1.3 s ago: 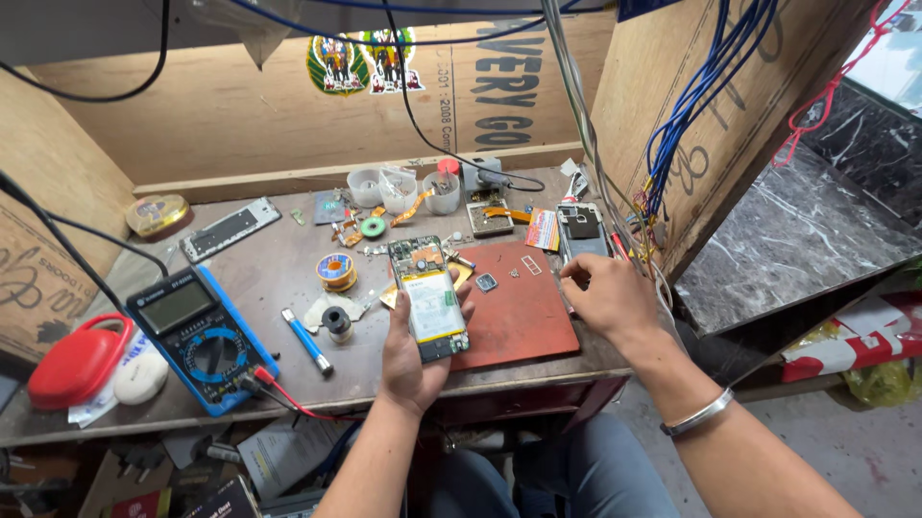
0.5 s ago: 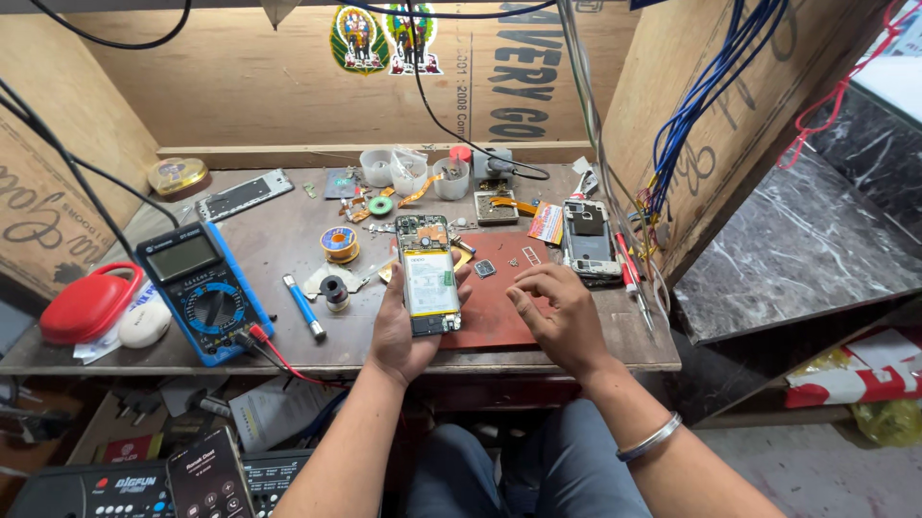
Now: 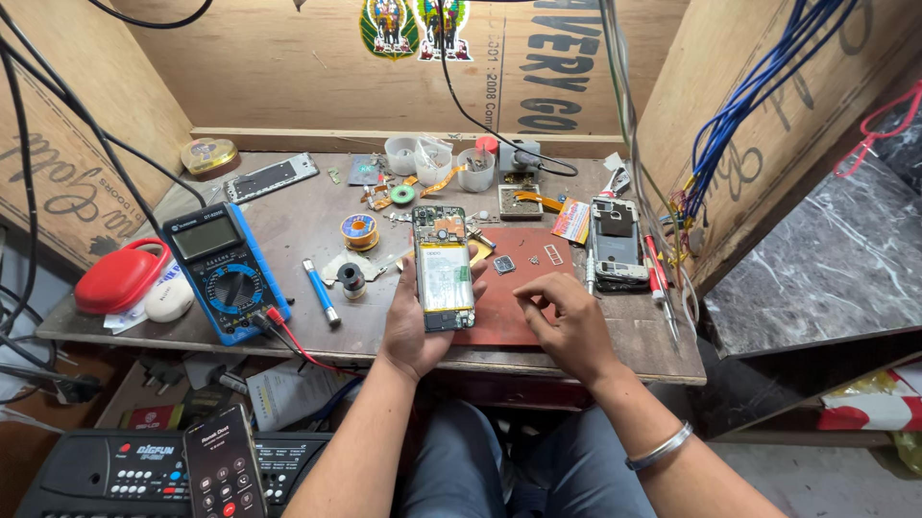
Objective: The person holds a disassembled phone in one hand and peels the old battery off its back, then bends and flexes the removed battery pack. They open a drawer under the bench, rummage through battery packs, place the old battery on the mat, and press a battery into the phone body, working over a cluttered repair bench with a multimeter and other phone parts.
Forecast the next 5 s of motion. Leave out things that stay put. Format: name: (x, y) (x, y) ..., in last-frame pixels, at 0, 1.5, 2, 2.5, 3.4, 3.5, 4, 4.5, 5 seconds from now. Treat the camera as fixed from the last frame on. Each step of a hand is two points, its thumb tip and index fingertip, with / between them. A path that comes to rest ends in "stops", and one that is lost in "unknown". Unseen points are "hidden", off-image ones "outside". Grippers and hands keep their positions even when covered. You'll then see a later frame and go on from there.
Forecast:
yellow-edged phone battery: (445, 278) (462, 285) (513, 274) (558, 300) (552, 301) (552, 302) (551, 301) (542, 297) (537, 301)
left hand: (400, 256)/(454, 238) (422, 266)/(454, 248) (417, 260)/(466, 246) (408, 258)/(447, 234) (461, 275)/(426, 229) (461, 272)/(421, 224) (456, 279)/(410, 218) (473, 264)/(437, 228) (524, 300)/(525, 292)
right hand: (526, 308)/(522, 295) (499, 271)/(501, 279) (548, 256)/(539, 265) (560, 286)/(579, 263) (565, 282)/(569, 264) (564, 282)/(569, 264) (563, 284)/(569, 265) (553, 290)/(568, 266) (555, 303)/(553, 287)

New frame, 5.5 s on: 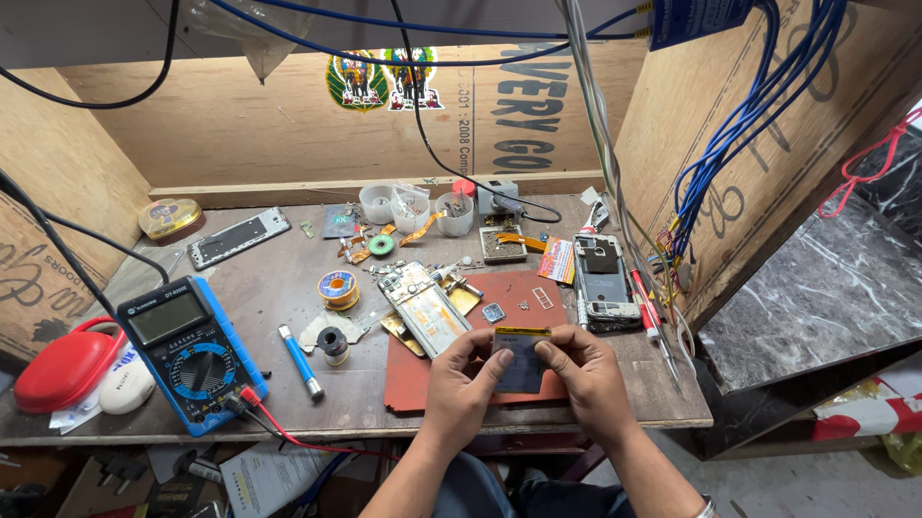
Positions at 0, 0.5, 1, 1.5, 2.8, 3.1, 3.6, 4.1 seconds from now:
yellow-edged phone battery: (520, 360) (515, 368) (512, 372) (505, 380) (515, 386) stops
left hand: (508, 356)/(509, 343) (502, 351)/(499, 351) (495, 342)/(504, 341) (493, 344)/(499, 350) (513, 366)/(505, 360) (519, 375)/(509, 364) (515, 365)/(506, 361) (513, 366)/(507, 361)
right hand: (544, 351)/(540, 349) (539, 354)/(528, 354) (532, 358)/(524, 359) (575, 330)/(570, 356) (533, 356)/(534, 354) (537, 352)/(538, 359) (542, 360)/(548, 368) (546, 357)/(550, 365)

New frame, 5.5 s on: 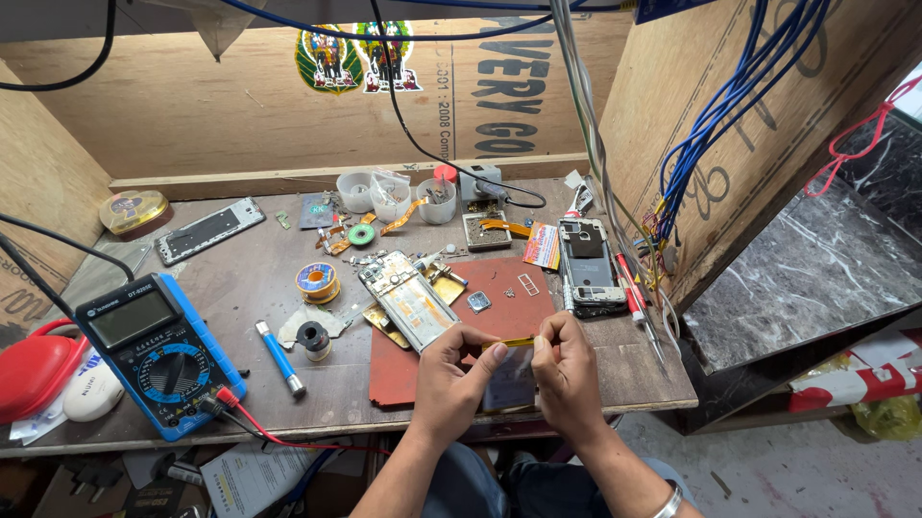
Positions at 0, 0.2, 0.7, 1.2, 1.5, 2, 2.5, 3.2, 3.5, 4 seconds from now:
right hand: (538, 336)/(542, 347) (535, 345)/(541, 346) (528, 354)/(536, 350) (528, 359)/(536, 351) (526, 355)/(535, 349) (534, 337)/(541, 340) stops

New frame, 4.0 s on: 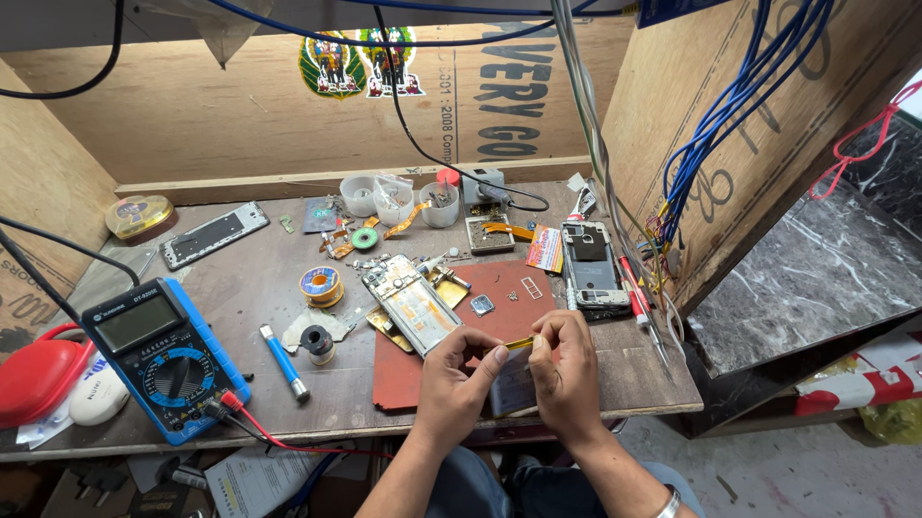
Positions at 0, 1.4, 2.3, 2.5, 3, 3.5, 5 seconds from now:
right hand: (537, 337)/(542, 341) (524, 349)/(552, 350) (523, 345)/(545, 331) (537, 334)/(572, 327) (533, 339)/(570, 332) (529, 342)/(564, 337) (536, 341)/(560, 327)

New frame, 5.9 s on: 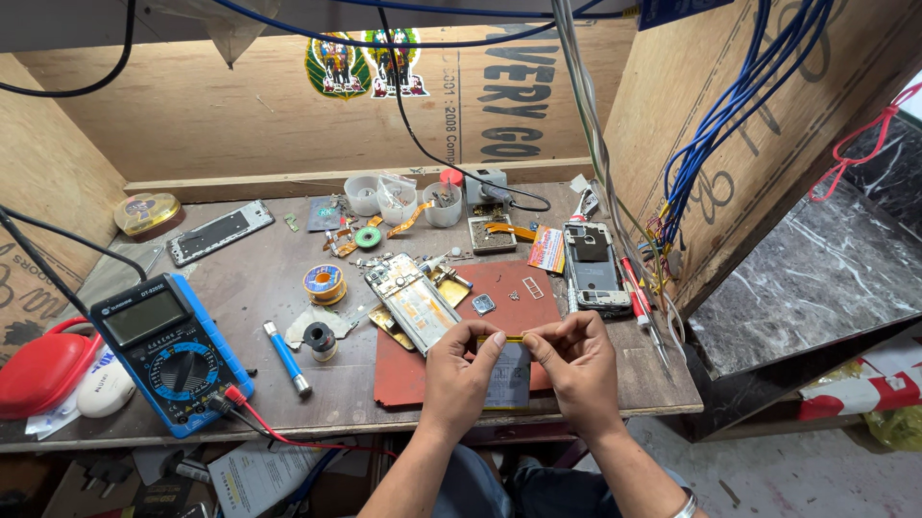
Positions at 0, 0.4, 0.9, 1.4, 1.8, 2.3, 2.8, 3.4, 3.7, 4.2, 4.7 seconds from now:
yellow-edged phone battery: (506, 373) (502, 375) (492, 362) (484, 345) (481, 337) (478, 333) (493, 327) (474, 314) (476, 315) (482, 304) (489, 311)
left hand: (501, 336)/(502, 338) (495, 340)/(496, 341) (480, 333)/(479, 326) (474, 314)/(472, 307) (469, 303)/(468, 296) (468, 302)/(466, 290) (478, 325)/(458, 287) (453, 319)/(427, 284) (459, 322)/(434, 285) (468, 318)/(479, 311) (471, 319)/(481, 326)
right hand: (532, 340)/(556, 332) (523, 338)/(541, 329) (504, 322)/(518, 311) (501, 305)/(516, 290) (490, 296)/(505, 279) (492, 293)/(507, 278) (516, 289)/(531, 278) (512, 298)/(496, 299) (499, 313)/(489, 307) (511, 303)/(498, 297) (510, 308)/(499, 308)

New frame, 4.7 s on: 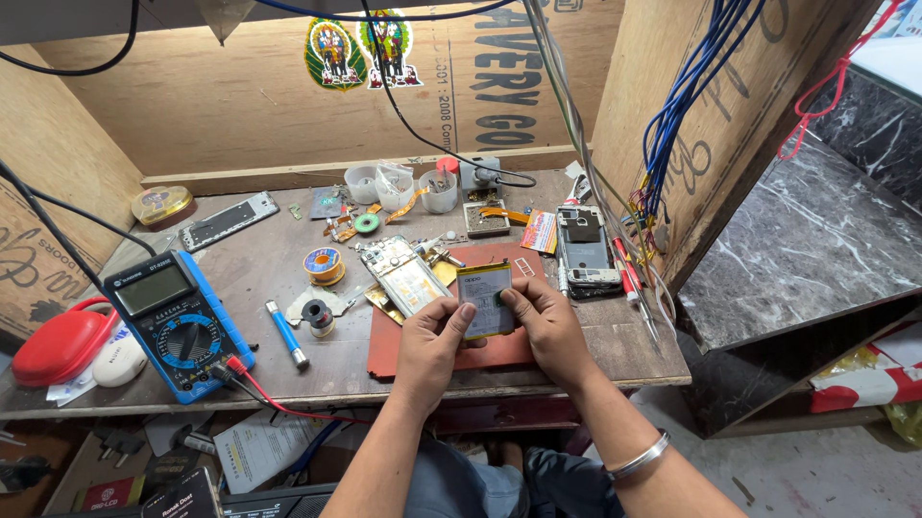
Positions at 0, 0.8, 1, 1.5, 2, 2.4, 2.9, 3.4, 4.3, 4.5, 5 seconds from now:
yellow-edged phone battery: (486, 299) (485, 302) (486, 306) (488, 316) (485, 314) (483, 324) (485, 321) (499, 305) (489, 291) (485, 294) (473, 286)
left hand: (467, 306)/(478, 314) (472, 307)/(482, 303) (473, 312)/(479, 298) (481, 319)/(480, 314) (476, 315)/(477, 305) (471, 307)/(477, 309) (475, 310)/(475, 311) (494, 323)/(491, 315) (485, 321)/(480, 296) (487, 324)/(482, 298) (482, 317)/(473, 296)
right hand: (507, 296)/(496, 297) (506, 297)/(493, 293) (503, 298)/(491, 293) (500, 310)/(493, 308) (499, 308)/(492, 306) (500, 307)/(488, 292) (498, 310)/(497, 312) (515, 292)/(504, 290) (504, 302)/(496, 302) (501, 305)/(493, 302) (493, 317)/(485, 296)

